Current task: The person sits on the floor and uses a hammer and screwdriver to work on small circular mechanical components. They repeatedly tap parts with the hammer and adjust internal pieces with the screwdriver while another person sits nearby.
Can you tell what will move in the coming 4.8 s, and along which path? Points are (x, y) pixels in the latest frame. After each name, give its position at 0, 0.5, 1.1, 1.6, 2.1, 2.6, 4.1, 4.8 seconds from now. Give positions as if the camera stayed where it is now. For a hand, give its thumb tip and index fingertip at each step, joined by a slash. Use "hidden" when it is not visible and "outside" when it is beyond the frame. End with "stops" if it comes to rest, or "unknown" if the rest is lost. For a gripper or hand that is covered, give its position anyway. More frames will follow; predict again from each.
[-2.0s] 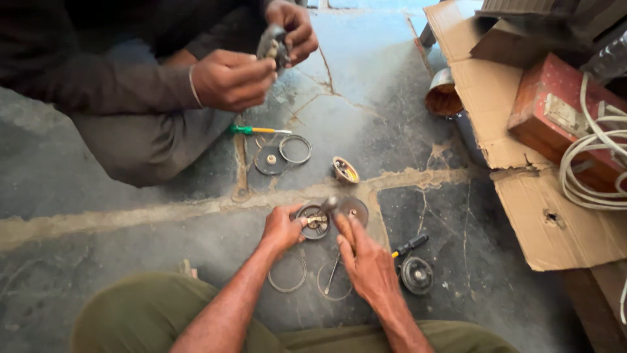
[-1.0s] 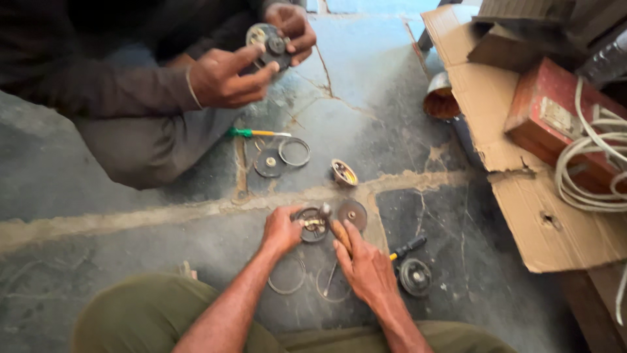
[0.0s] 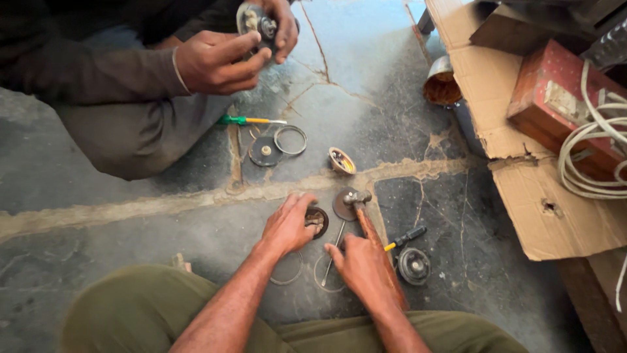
ball-peen hammer with wooden handle: (370, 230) (370, 230) (370, 230) (370, 230) (370, 230) (370, 230) (373, 222) (390, 221)
round black housing with brass contacts: (312, 222) (307, 229) (319, 223) (325, 222) (325, 223) (325, 224) (328, 234) (327, 231)
thin metal punch rod: (333, 253) (341, 233) (351, 210) (353, 209) (354, 210) (354, 211) (361, 220) (348, 212)
left hand: (314, 227)/(313, 200) (310, 227)/(311, 195) (320, 230)/(325, 207) (325, 231)/(329, 212) (325, 232)/(330, 214) (322, 231)/(331, 213) (332, 227)/(334, 217) (331, 228)/(332, 217)
right hand: (329, 248)/(350, 248) (346, 227)/(351, 225) (348, 216)/(351, 210) (345, 216)/(348, 211) (344, 216)/(347, 211) (344, 217)/(347, 212) (359, 229)/(369, 217) (378, 233)/(388, 193)

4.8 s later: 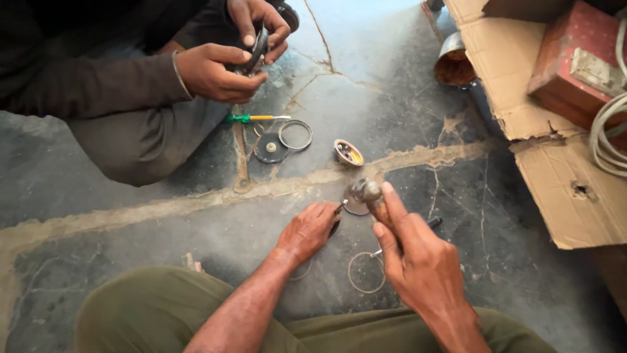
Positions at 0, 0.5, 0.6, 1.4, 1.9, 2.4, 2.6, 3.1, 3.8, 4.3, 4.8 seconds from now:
ball-peen hammer with wooden handle: (381, 214) (366, 211) (365, 211) (356, 199) (374, 200) (381, 202) (375, 204) (375, 203) (368, 204) (365, 204) (388, 199)
thin metal punch rod: (341, 206) (338, 207) (338, 207) (343, 208) (351, 210) (353, 216) (353, 218) (351, 215) (347, 216) (344, 213) (341, 212)
left hand: (336, 222)/(337, 210) (336, 220)/(337, 208) (336, 220)/(337, 207) (333, 221)/(337, 210) (329, 215)/(341, 201) (332, 205)/(343, 204) (331, 205)/(342, 207) (332, 207)/(342, 208) (332, 210)/(341, 210) (345, 225)/(347, 206) (339, 222)/(340, 211)
right hand: (376, 227)/(384, 184) (368, 228)/(374, 186) (366, 227)/(372, 185) (343, 213)/(361, 203) (357, 207)/(366, 209) (361, 211)/(365, 210) (360, 211)/(369, 210) (360, 208)/(369, 210) (354, 211)/(365, 212) (353, 210)/(360, 205) (380, 210)/(391, 194)

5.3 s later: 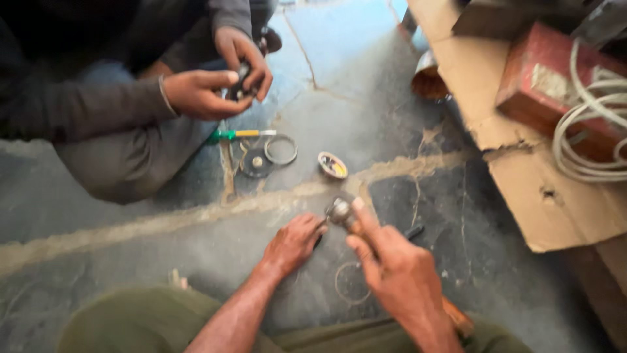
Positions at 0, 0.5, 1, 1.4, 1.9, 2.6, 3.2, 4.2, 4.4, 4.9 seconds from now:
ball-peen hammer with wooden handle: (358, 229) (371, 224) (345, 214) (370, 205) (450, 241) (441, 243) (411, 236) (336, 230) stops
round black housing with brass contacts: (315, 238) (317, 236) (314, 235) (312, 234) (286, 274) (297, 298) (293, 237) (297, 224) stops
thin metal punch rod: (322, 222) (324, 219) (341, 217) (359, 214) (389, 210) (376, 214) (364, 209) (314, 229) (314, 229) hidden
left hand: (323, 231)/(322, 222) (324, 231)/(323, 223) (320, 233)/(322, 223) (316, 248)/(319, 197) (304, 276)/(297, 248) (317, 296)/(304, 266) (304, 246)/(299, 227) (289, 231)/(295, 202) (288, 230)/(297, 201) (298, 233)/(305, 206)
right hand: (351, 244)/(356, 204) (359, 231)/(371, 189) (325, 224)/(339, 219) (357, 208)/(363, 205) (421, 230)/(415, 230) (412, 232)/(406, 230) (385, 225)/(386, 222) (320, 236)/(325, 234) (320, 235)/(324, 231) (316, 234)/(318, 229)

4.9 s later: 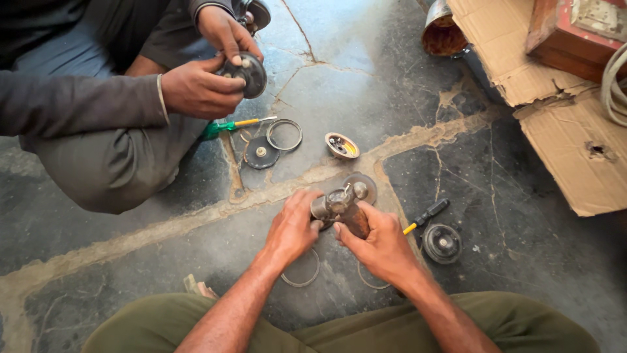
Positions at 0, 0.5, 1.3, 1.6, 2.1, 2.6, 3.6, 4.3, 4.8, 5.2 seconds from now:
ball-peen hammer with wooden handle: (355, 220) (351, 221) (370, 211) (381, 213) (375, 234) (356, 237) (374, 223) (387, 233) (357, 223) (364, 213)
left hand: (318, 223)/(321, 193) (304, 228)/(319, 201) (326, 222)/(326, 222) (324, 224)/(324, 220) (328, 226)/(328, 216) (320, 226)/(328, 212) (327, 218)/(324, 212) (327, 222)/(325, 215) (320, 222)/(321, 211) (324, 222)/(323, 215)
right hand: (338, 226)/(339, 219) (336, 229)/(340, 222) (348, 221)/(362, 208) (357, 219)/(376, 202) (357, 244)/(368, 193) (342, 246)/(348, 197) (357, 228)/(373, 190) (367, 245)/(391, 194) (335, 231)/(352, 198) (344, 221)/(360, 203)

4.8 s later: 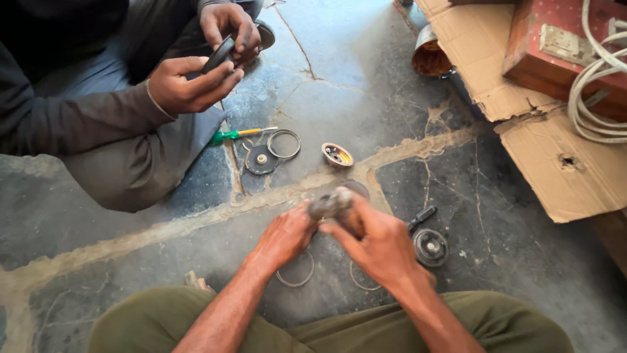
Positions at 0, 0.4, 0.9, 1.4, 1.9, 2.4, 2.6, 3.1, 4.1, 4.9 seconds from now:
ball-peen hammer with wooden handle: (348, 220) (354, 211) (347, 225) (415, 222) (330, 224) (354, 209) (362, 209) (358, 210) (345, 215) (343, 216)
round black housing with brass contacts: (314, 222) (312, 221) hidden hidden hidden (309, 216) (306, 220) (300, 221) (309, 223) (312, 223)
thin metal punch rod: (322, 217) (322, 217) (322, 217) (322, 216) (328, 213) (334, 210) (338, 208) (333, 212) (324, 213) hidden
left hand: (315, 224)/(316, 213) (319, 224)/(318, 217) (318, 224)/(320, 214) (322, 223)/(320, 214) (308, 228)/(313, 203) (297, 228)/(320, 201) (298, 226)/(314, 196) (303, 225)/(295, 201) (307, 224)/(308, 208) (313, 227)/(317, 206)
right hand: (327, 227)/(344, 198) (336, 218)/(351, 202) (333, 233)/(341, 196) (383, 220)/(397, 186) (314, 230)/(333, 217) (340, 209)/(355, 209) (347, 206)/(358, 201) (343, 209)/(351, 199) (331, 214)/(342, 212) (329, 218)/(339, 210)

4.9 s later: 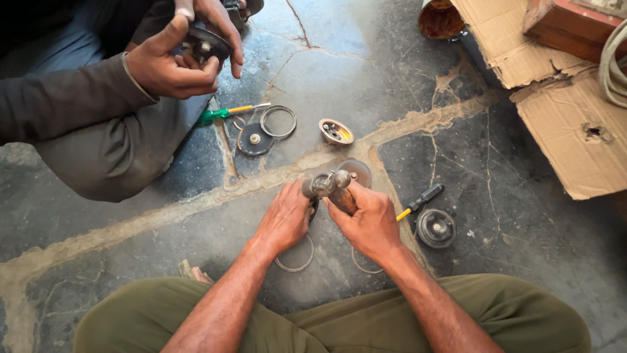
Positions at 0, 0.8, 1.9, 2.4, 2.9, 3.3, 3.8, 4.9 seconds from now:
ball-peen hammer with wooden handle: (342, 199) (339, 197) (365, 200) (357, 197) (402, 190) (366, 185) (350, 191) (357, 196)
left hand: (311, 210)/(314, 188) (319, 204)/(322, 187) (316, 203)/(318, 194) (316, 202)/(318, 191) (317, 202)/(317, 191) (312, 203)/(314, 193) (325, 220)/(317, 176) (316, 214)/(312, 175)
right hand: (326, 201)/(337, 192) (325, 200)/(342, 199) (347, 205)/(362, 162) (341, 207)/(353, 163) (377, 197)/(401, 155) (344, 192)/(365, 157) (339, 196)/(352, 193) (343, 196)/(354, 193)

